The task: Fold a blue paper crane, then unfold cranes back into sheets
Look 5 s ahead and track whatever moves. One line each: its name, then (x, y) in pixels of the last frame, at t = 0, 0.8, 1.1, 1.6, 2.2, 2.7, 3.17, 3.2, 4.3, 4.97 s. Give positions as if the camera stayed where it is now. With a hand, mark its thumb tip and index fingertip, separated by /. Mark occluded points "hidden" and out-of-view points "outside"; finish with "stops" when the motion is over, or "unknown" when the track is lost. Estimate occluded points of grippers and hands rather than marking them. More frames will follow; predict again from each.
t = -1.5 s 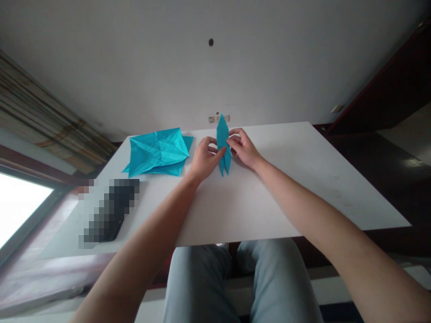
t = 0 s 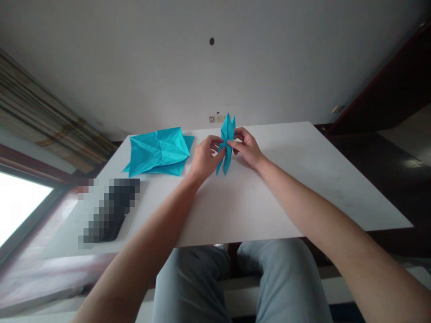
blue origami paper: (227, 144) (222, 140) (222, 138) (219, 134) (222, 134) (223, 139) stops
left hand: (223, 149)/(222, 143) (220, 144)/(216, 140) (216, 142)/(212, 136) (221, 135)/(211, 138) (218, 133)/(212, 140) (221, 139)/(218, 142) (225, 142)/(206, 133) (225, 142)/(207, 134) (220, 144)/(213, 131) (217, 132)/(210, 140)
right hand: (226, 141)/(231, 135) (222, 151)/(224, 132) (220, 156)/(224, 129) (225, 139)/(230, 129) (226, 137)/(227, 140) (225, 139)/(232, 136) (224, 140)/(225, 146) (224, 139)/(226, 146) (226, 138)/(228, 139) (225, 137)/(230, 141)

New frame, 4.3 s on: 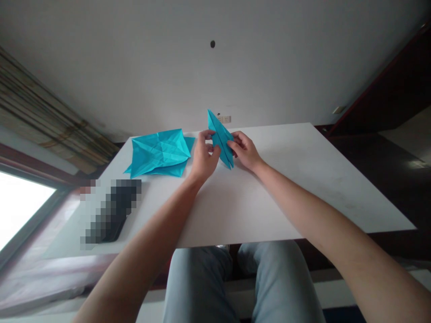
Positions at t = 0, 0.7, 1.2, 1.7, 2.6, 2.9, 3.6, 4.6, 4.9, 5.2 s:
blue origami paper: (222, 139) (221, 140) (223, 139) (219, 140) (234, 131) (238, 131) (241, 129) (231, 133) stops
left hand: (221, 145)/(213, 133) (218, 135)/(211, 142) (224, 139)/(217, 143) (216, 136)/(203, 128) (221, 147)/(217, 146) (223, 146)/(215, 146) (222, 139)/(214, 142) (221, 140)/(214, 140) (219, 143)/(213, 141) (218, 142)/(213, 144)
right hand: (226, 140)/(228, 141) (226, 139)/(230, 143) (228, 137)/(231, 141) (223, 145)/(226, 136) (230, 138)/(237, 130) (231, 136)/(237, 130) (236, 131)/(240, 131) (234, 131)/(241, 136) (234, 132)/(240, 135) (240, 127)/(246, 134)

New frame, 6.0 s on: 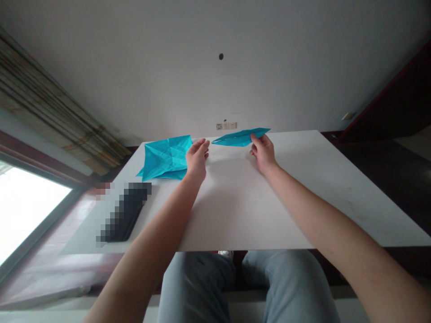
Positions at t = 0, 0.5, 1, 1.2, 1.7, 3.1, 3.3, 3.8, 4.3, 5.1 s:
blue origami paper: (240, 138) (235, 154) (231, 151) stops
left hand: (209, 141)/(205, 142) (235, 151)/(230, 150) (227, 147)/(222, 147) (235, 149)/(229, 149) (226, 149)/(223, 152) (229, 145)/(224, 150) (227, 145)/(224, 151) (224, 141)/(223, 150) (226, 143)/(224, 151) (229, 154)/(224, 149)
right hand: (249, 134)/(254, 140) (240, 140)/(245, 149) (233, 149)/(238, 149) (233, 149)/(236, 149) (233, 150)/(235, 148) (234, 148)/(236, 143) (234, 148)/(237, 140) (235, 146)/(236, 149) (233, 149)/(240, 155) (235, 147)/(236, 152)

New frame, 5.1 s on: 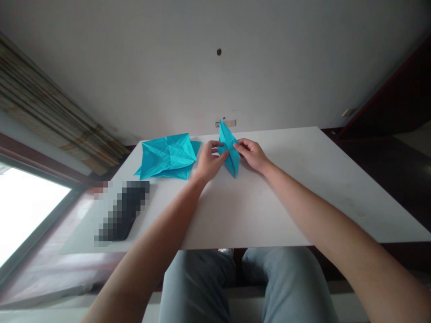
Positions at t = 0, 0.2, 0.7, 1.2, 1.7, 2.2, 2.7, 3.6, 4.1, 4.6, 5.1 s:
blue origami paper: (229, 149) (229, 151) (227, 150) (231, 151) (229, 151) (229, 151) (230, 151) (230, 152) (229, 144) (237, 146) (225, 148)
left hand: (227, 152)/(222, 146) (228, 154)/(222, 146) (230, 154)/(213, 139) (225, 153)/(227, 149) (229, 147)/(225, 145) (227, 147)/(223, 142) (228, 145)/(225, 146) (227, 143)/(218, 138) (232, 149)/(214, 132) (237, 155)/(228, 141) (224, 147)/(223, 147)
right hand: (232, 144)/(234, 150) (233, 144)/(233, 150) (230, 149)/(231, 150) (234, 145)/(232, 144) (231, 149)/(232, 139) (230, 151)/(231, 141) (229, 156)/(228, 144) (231, 147)/(237, 156) (234, 142)/(239, 152) (242, 134)/(240, 148) (235, 149)/(236, 149)

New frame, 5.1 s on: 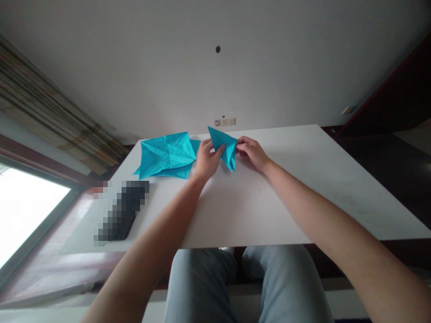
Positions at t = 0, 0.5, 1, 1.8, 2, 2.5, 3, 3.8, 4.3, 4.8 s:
blue origami paper: (224, 146) (224, 145) (223, 143) (225, 142) (225, 141) (225, 137) (223, 143) (231, 127) (231, 131) (234, 151)
left hand: (224, 145)/(223, 145) (223, 141)/(222, 144) (212, 134)/(213, 140) (214, 134)/(215, 145) (212, 132)/(213, 145) (197, 127)/(206, 136) (219, 138)/(209, 135) (202, 131)/(204, 136) (198, 134)/(196, 133) (227, 161)/(233, 156)
right hand: (234, 147)/(236, 147) (231, 146)/(232, 142) (233, 146)/(233, 145) (234, 144)/(236, 141) (236, 146)/(235, 141) (240, 135)/(241, 136) (233, 148)/(233, 146) (249, 128)/(246, 130) (254, 127)/(255, 135) (243, 139)/(252, 147)

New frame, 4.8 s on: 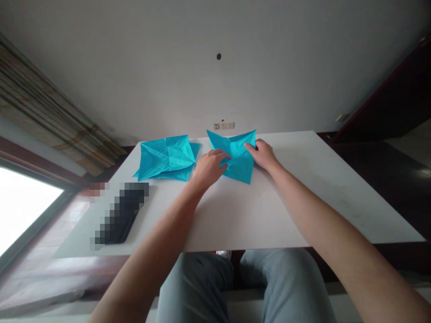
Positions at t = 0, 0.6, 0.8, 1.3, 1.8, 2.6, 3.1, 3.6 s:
blue origami paper: (233, 155) (229, 159) (229, 160) (230, 161) (232, 159) (178, 123) (165, 151) (170, 151)
left hand: (227, 164)/(232, 159) (241, 177)/(227, 154) (241, 176)/(228, 155) (225, 161)/(207, 151) (212, 153)/(210, 150) (180, 141)/(163, 133) (174, 161)/(164, 157) (176, 149)/(173, 142)
right hand: (242, 144)/(251, 151) (234, 161)/(228, 159) (231, 164)/(226, 155) (232, 157)/(241, 145) (238, 150)/(248, 140) (242, 149)/(252, 137) (242, 149)/(251, 139) (241, 150)/(249, 142)

